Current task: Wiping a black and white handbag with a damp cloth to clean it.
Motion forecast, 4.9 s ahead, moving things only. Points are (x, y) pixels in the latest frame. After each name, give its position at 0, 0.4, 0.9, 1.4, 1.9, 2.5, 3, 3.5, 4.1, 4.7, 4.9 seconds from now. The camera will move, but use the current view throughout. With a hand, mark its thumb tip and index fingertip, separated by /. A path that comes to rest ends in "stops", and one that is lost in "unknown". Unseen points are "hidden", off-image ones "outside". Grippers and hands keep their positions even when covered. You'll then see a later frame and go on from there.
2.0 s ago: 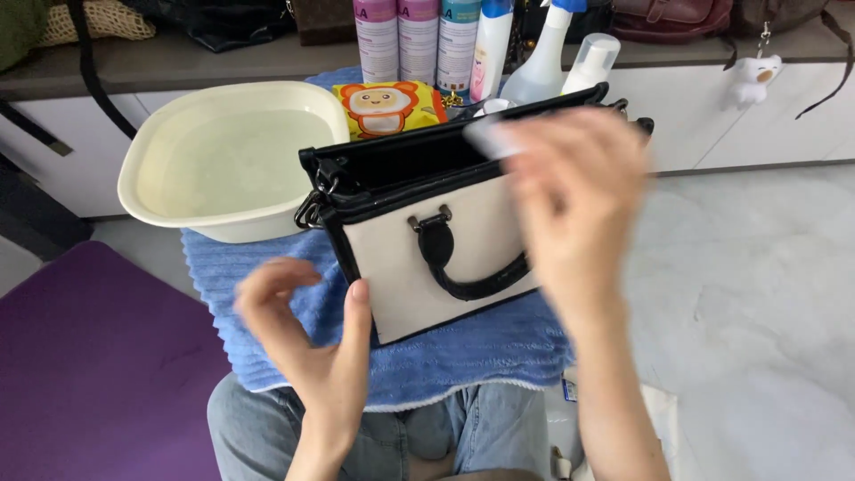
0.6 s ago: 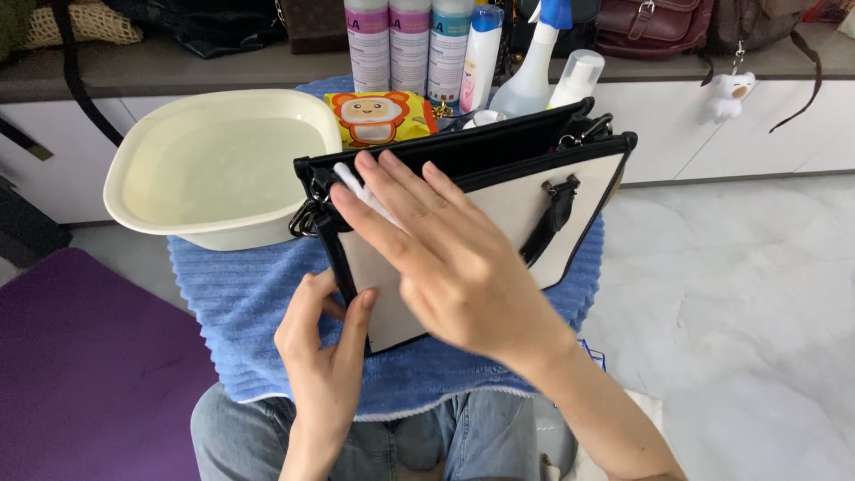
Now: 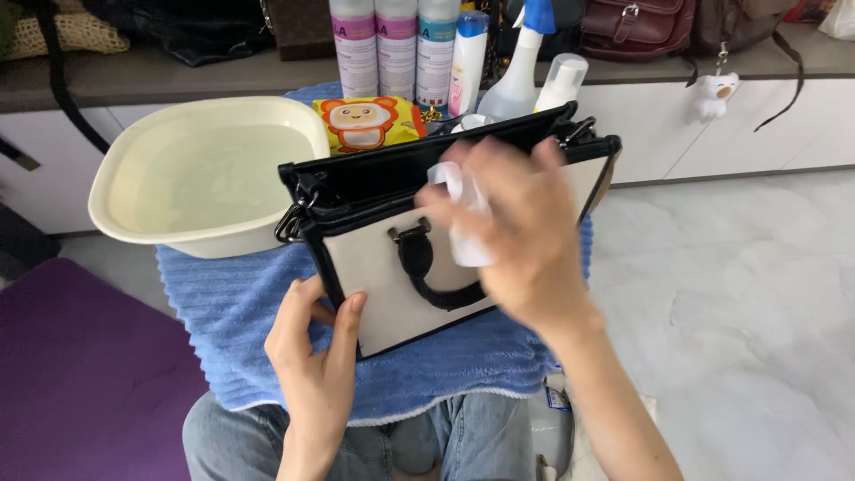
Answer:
black and white handbag: (434, 234) (431, 236) (425, 234) (455, 240) (490, 216) (473, 210) (469, 232) (461, 214) (461, 228) (457, 218) (456, 220)
white wet wipe: (462, 214) (478, 207) (403, 232) (618, 145) (640, 231) (486, 379) (550, 370) (497, 282) (467, 307) (476, 285) (490, 282)
left hand: (354, 294)/(349, 288) (354, 296)/(348, 286) (352, 299)/(347, 294) (356, 299)/(349, 289) (351, 235)/(334, 213) (406, 112)/(423, 112) (440, 255)/(460, 189) (460, 297)/(473, 235) (440, 301)/(464, 242) (437, 299)/(455, 245) (444, 300)/(466, 242)
right hand: (459, 206)/(439, 186) (477, 248)/(462, 161) (407, 213)/(393, 177) (652, 156)/(645, 141) (689, 212)/(656, 191) (534, 362)/(513, 349) (519, 352)/(554, 341) (470, 280)/(474, 259) (480, 316)/(446, 307) (492, 301)/(468, 295) (450, 335)/(452, 335)

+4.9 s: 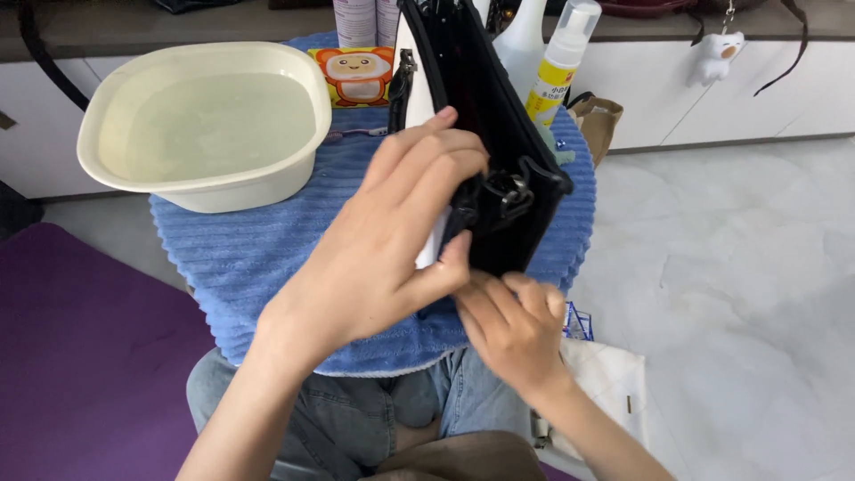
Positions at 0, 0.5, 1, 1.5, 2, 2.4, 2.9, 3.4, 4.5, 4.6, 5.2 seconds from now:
black and white handbag: (478, 154) (482, 142) (486, 142) (424, 154) (374, 160) (401, 149) (397, 147) (408, 149) (431, 151) (430, 150) (414, 136)
white wet wipe: (504, 227) (540, 218) (579, 209) (506, 253) (482, 222) (448, 179) (460, 204) (473, 227) (409, 276) (390, 271) (357, 182)
left hand: (465, 236)/(487, 176) (473, 230)/(492, 176) (467, 222)/(486, 181) (355, 218)/(359, 198) (298, 232)/(291, 218) (345, 220)/(348, 202) (340, 224)/(340, 204) (346, 215)/(349, 195) (347, 192)/(332, 164) (366, 203)/(334, 159) (394, 219)/(331, 160)
right hand: (460, 284)/(461, 285) (460, 279)/(462, 252) (552, 244)/(566, 232) (480, 285)/(512, 277) (468, 297)/(451, 214) (502, 288)/(441, 190) (520, 272)/(445, 193) (546, 318)/(468, 229) (414, 284)/(414, 273) (402, 283)/(397, 271) (401, 150)/(372, 138)

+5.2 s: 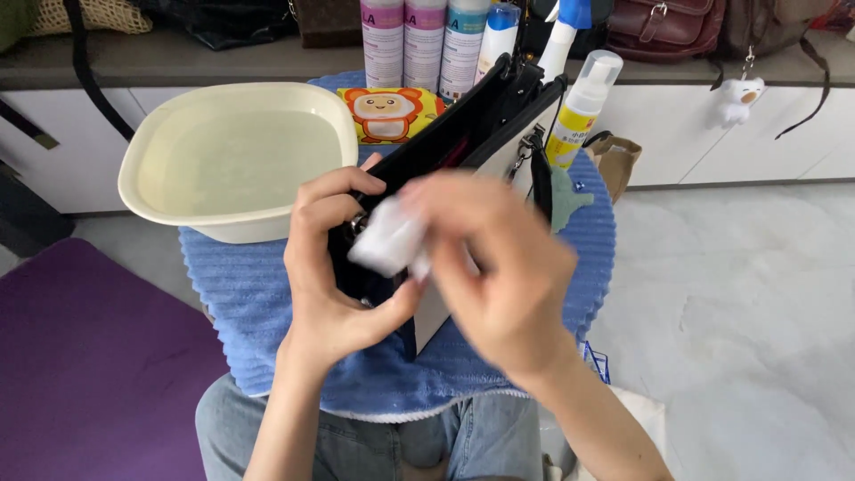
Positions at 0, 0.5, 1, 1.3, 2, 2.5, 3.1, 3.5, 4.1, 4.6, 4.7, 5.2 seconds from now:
black and white handbag: (448, 194) (441, 208) (445, 198) (438, 209) (445, 207) (473, 193) (484, 196) stops
white wet wipe: (391, 238) (458, 146) (422, 200) (479, 137) (565, 106) (659, 130) (606, 226) (442, 370) (141, 201) (154, 195) (159, 204) (159, 204)
green cleaning cloth: (565, 198) (565, 198) (565, 198) (565, 198) (565, 198) hidden hidden hidden hidden hidden hidden (559, 354)
left hand: (424, 273)/(367, 214) (417, 265)/(359, 217) (413, 259)/(360, 218) (415, 262)/(359, 220) (416, 290)/(401, 285) (363, 225)/(345, 186) (379, 246)/(347, 214) (437, 375)/(426, 340) (144, 188)/(123, 181) (142, 209)/(120, 191) (215, 247)/(207, 235) (525, 380)/(551, 306)
right hand: (436, 208)/(409, 196) (485, 137)/(476, 134) (415, 205)/(407, 198) (506, 126)/(496, 126) (562, 125)/(546, 133) (631, 153)/(631, 121) (597, 240)/(598, 245) (451, 380)/(450, 332) (429, 358)/(425, 331) (643, 213)/(632, 210) (610, 200)/(610, 187) (586, 321)/(626, 354)

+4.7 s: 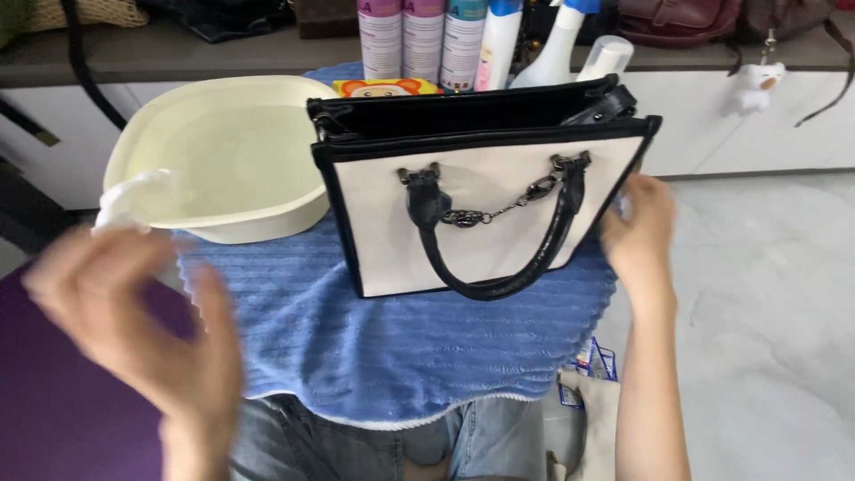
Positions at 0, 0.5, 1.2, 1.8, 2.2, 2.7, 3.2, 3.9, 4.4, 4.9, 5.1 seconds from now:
green cleaning cloth: hidden (552, 376) (373, 415) (456, 364) (441, 384) (762, 203) (549, 252) (577, 213) (562, 251) (528, 257) (519, 278)
left hand: (184, 257)/(173, 246) (510, 406)/(544, 318) (260, 374)/(308, 278) (410, 306)/(440, 254) (426, 309)/(398, 251) (416, 260)/(416, 232) (449, 272)/(458, 265) (449, 278)/(463, 270) (449, 283)/(463, 277) (453, 282)/(459, 274) (450, 285)/(455, 273)
right hand: (614, 199)/(614, 185) (584, 331)/(625, 369) (419, 475)/(395, 459) (508, 322)/(489, 325) (446, 353)/(451, 365) (739, 228)/(701, 256) (536, 282)/(543, 243) (610, 214)/(633, 184) (572, 237)/(592, 197) (566, 247)/(525, 244) (534, 277)/(517, 249)

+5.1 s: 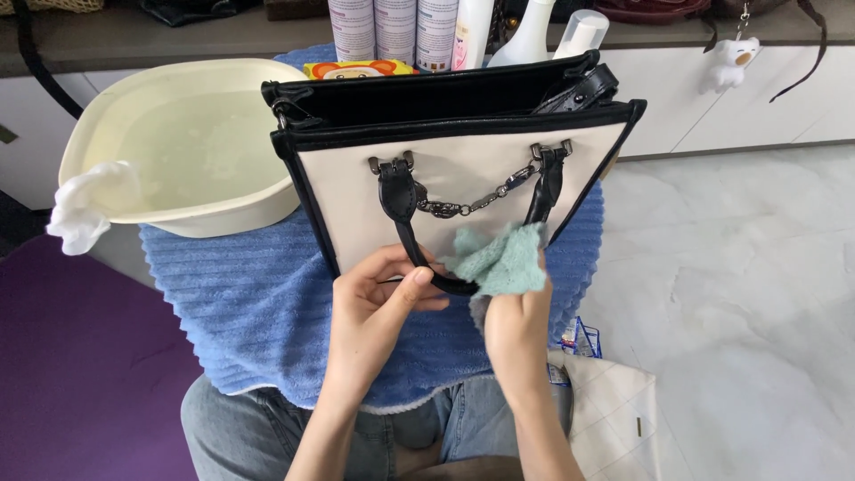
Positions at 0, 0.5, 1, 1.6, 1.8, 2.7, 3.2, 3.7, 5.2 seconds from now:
green cleaning cloth: (500, 261) (436, 316) (481, 350) (417, 237) (405, 229) (477, 258) (424, 276) (429, 273) hidden
left hand: (429, 271)/(435, 258) (418, 267)/(432, 257) (366, 275)/(408, 236) (360, 285)/(405, 263) (339, 270)/(382, 247) (389, 194)/(393, 196) (384, 184)/(389, 201) (294, 203)/(305, 185) (319, 237)/(314, 210)
right hand: (515, 259)/(498, 231) (427, 321)/(420, 336) (503, 347)/(502, 372) (420, 256)/(431, 225) (399, 240)/(423, 239) (489, 235)/(489, 245) (432, 271)/(454, 253) (422, 273)/(458, 268) outside

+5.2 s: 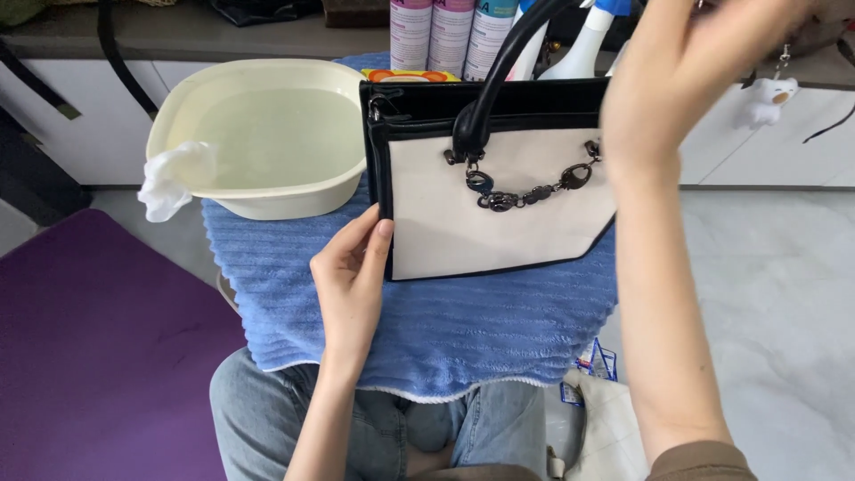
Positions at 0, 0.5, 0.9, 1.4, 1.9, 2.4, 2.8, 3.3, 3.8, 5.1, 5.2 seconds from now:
green cleaning cloth: hidden (420, 137) (487, 14) (637, 93) outside (443, 97) outside (664, 52) (479, 83) (642, 207) (634, 205)
left hand: (386, 228)/(381, 204) (387, 231)/(385, 206) (388, 231)/(380, 206) (390, 233)/(382, 209) (389, 235)/(382, 207) (390, 234)/(388, 211) (390, 235)/(383, 210) (389, 234)/(384, 208) (390, 232)/(388, 213) (391, 236)/(398, 237) (389, 235)/(396, 238)
right hand: outside (457, 189)/(416, 139) (494, 19)/outside (671, 98)/(663, 145) outside (460, 122)/(448, 97) outside (696, 78)/(669, 121) (485, 138)/(476, 92) (641, 217)/(668, 179) (643, 218)/(634, 188)

